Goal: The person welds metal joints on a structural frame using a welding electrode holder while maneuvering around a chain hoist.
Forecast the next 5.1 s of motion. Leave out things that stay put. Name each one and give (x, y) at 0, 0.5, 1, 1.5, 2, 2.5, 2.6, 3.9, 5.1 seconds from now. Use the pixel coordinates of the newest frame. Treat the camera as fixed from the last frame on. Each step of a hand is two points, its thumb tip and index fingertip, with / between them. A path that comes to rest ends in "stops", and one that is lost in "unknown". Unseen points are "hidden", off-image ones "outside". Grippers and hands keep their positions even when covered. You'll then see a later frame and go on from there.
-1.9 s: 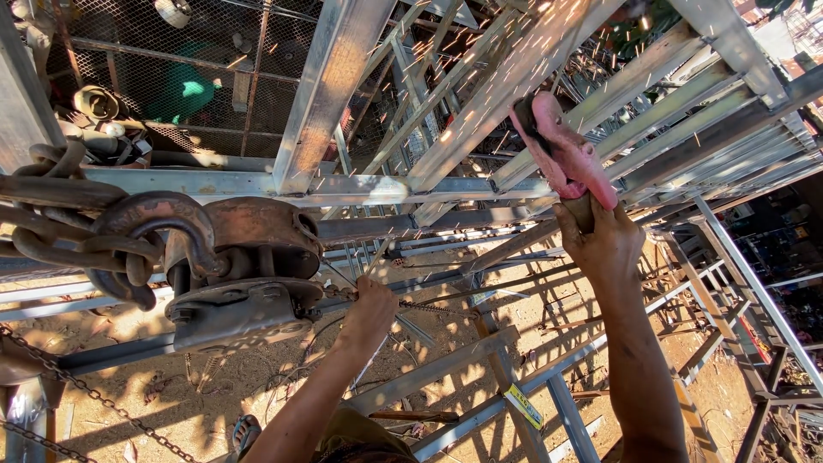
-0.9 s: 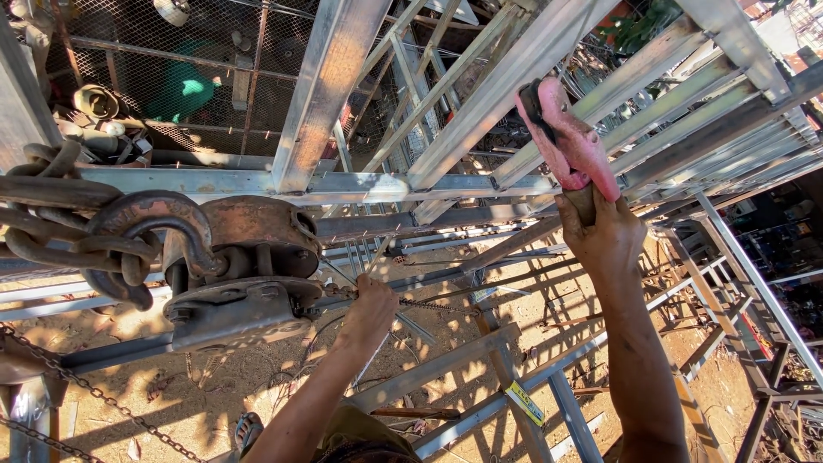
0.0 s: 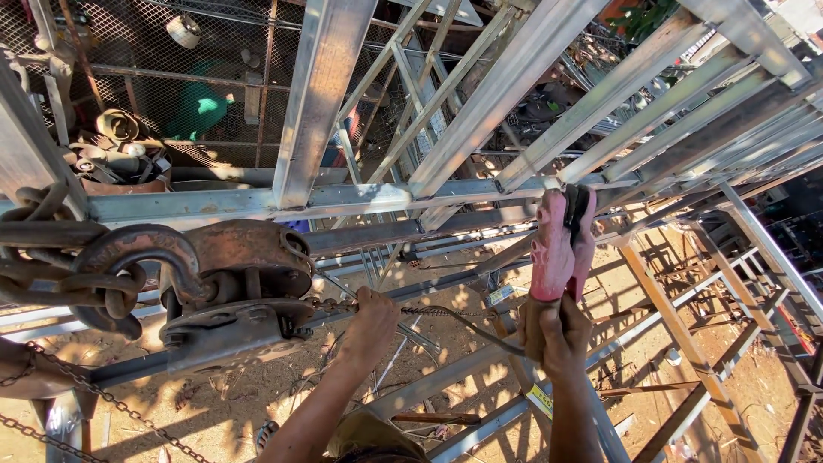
pink welding electrode holder: (561, 260) (501, 276) (437, 277) (431, 274) (430, 268) (430, 267) (431, 266) stops
left hand: (387, 313)/(374, 329) (389, 308)/(371, 324) (399, 306)/(375, 312) (401, 307)/(379, 321) (403, 304)/(383, 319) (398, 308)/(380, 322) stops
right hand: (547, 311)/(531, 307) (499, 324)/(482, 317) (443, 314)/(447, 296) (440, 311)/(443, 292) (438, 305)/(441, 288) (439, 305)/(443, 289) (441, 304)/(444, 288) (448, 307)/(448, 289) (447, 301)/(449, 285)

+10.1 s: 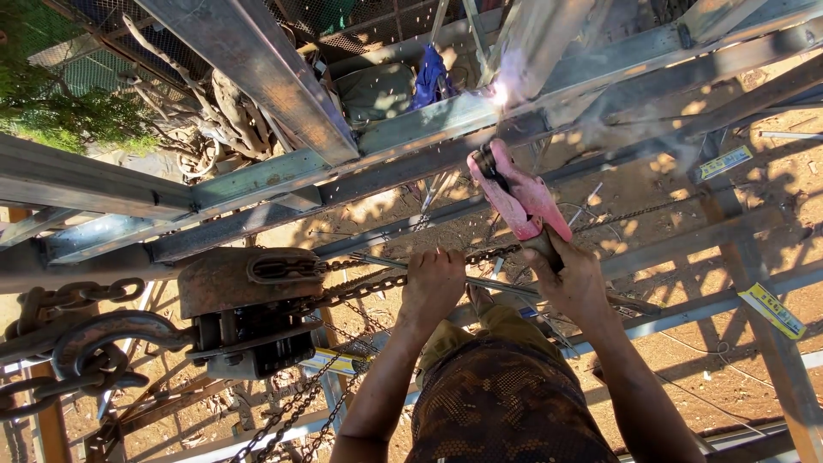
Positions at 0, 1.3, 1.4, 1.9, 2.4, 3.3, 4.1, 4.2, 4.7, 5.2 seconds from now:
pink welding electrode holder: (521, 199) (517, 199) (518, 198) (520, 199) (519, 203) (518, 200) (583, 178) (551, 176) (482, 163) (449, 174)
bunch of spare welding rods: (441, 274) (440, 275) (440, 274) (440, 275) (441, 273) (440, 274) (439, 274) (433, 278) outside (215, 374)
left hand: (465, 256)/(448, 267) (463, 257)/(446, 266) (462, 257)/(446, 266) (466, 256)/(446, 266) (464, 255)/(446, 263) (464, 257)/(445, 263) (465, 259)/(446, 265) (468, 264)/(449, 267) (338, 439)/(379, 420) (220, 359)/(207, 376)
right hand: (528, 253)/(540, 225) (529, 252)/(540, 226) (528, 252)/(540, 225) (530, 254)/(539, 226) (525, 256)/(537, 234) (528, 251)/(542, 228) (577, 252)/(567, 228) (549, 250)/(546, 241) (497, 225)/(499, 220) (471, 230)/(467, 233)

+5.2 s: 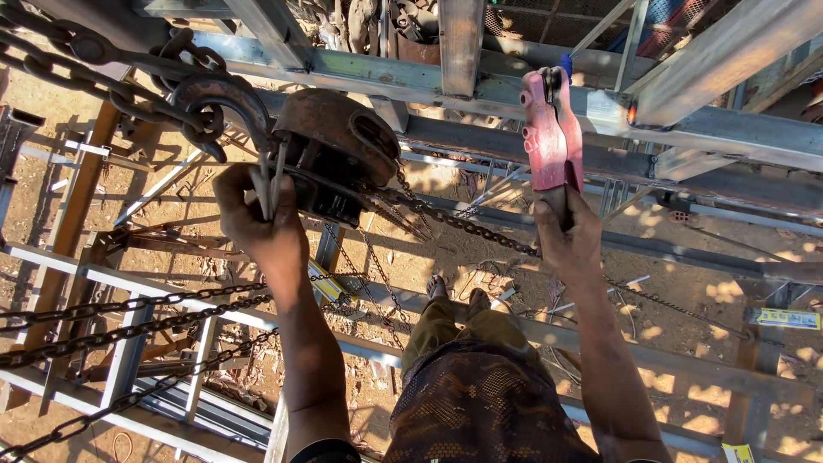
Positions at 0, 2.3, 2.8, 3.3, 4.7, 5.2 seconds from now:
pink welding electrode holder: (552, 141) (770, 254) (801, 260) (796, 275) (543, 154) (533, 147)
bunch of spare welding rods: (270, 186) (600, 153) (578, 132) (552, 122) (419, 269) (424, 268)
left hand: (281, 176)/(262, 185) (560, 127)/(559, 108) (552, 82)/(563, 90) (537, 101)/(537, 96) (443, 229)/(449, 204) (444, 221)/(447, 203)
right hand: (541, 203)/(533, 206) (713, 305)/(702, 278) (734, 323)/(729, 289) (735, 326)/(725, 289) (536, 206)/(524, 211) (529, 199)/(517, 206)

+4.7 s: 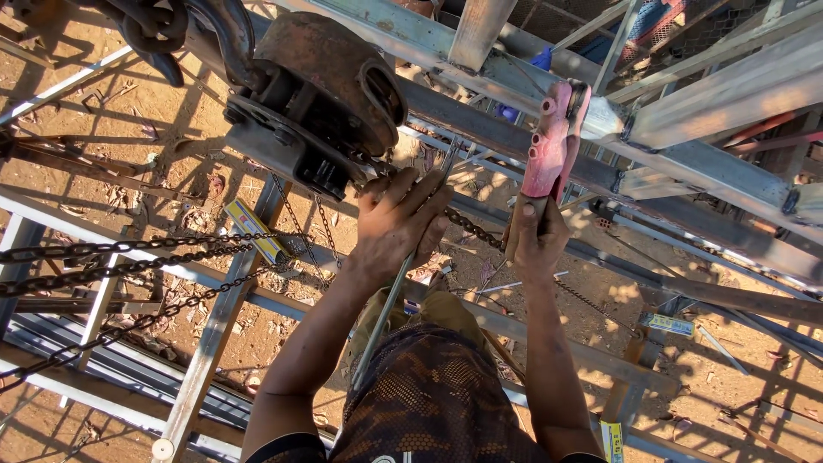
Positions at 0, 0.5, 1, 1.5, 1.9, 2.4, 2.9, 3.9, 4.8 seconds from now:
pink welding electrode holder: (550, 154) (539, 144) (536, 145) (543, 143) (526, 141) (532, 149) (528, 141) (536, 142) (539, 139)
right hand: (532, 206)/(516, 209) (524, 197)/(508, 201) (521, 198)/(509, 200) (523, 197)/(511, 198) (509, 197)/(512, 183) (515, 200)/(509, 191) (514, 196)/(503, 198) (514, 196)/(504, 208) (526, 195)/(510, 199)

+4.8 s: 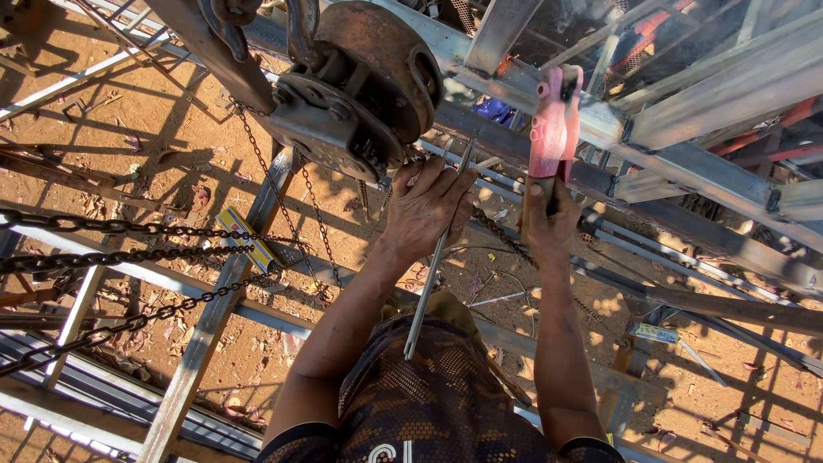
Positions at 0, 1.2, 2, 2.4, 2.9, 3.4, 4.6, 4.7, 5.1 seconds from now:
pink welding electrode holder: (554, 135) (556, 133) (542, 133) (546, 133) (540, 131) (538, 130) (541, 129) (536, 130) (546, 130)

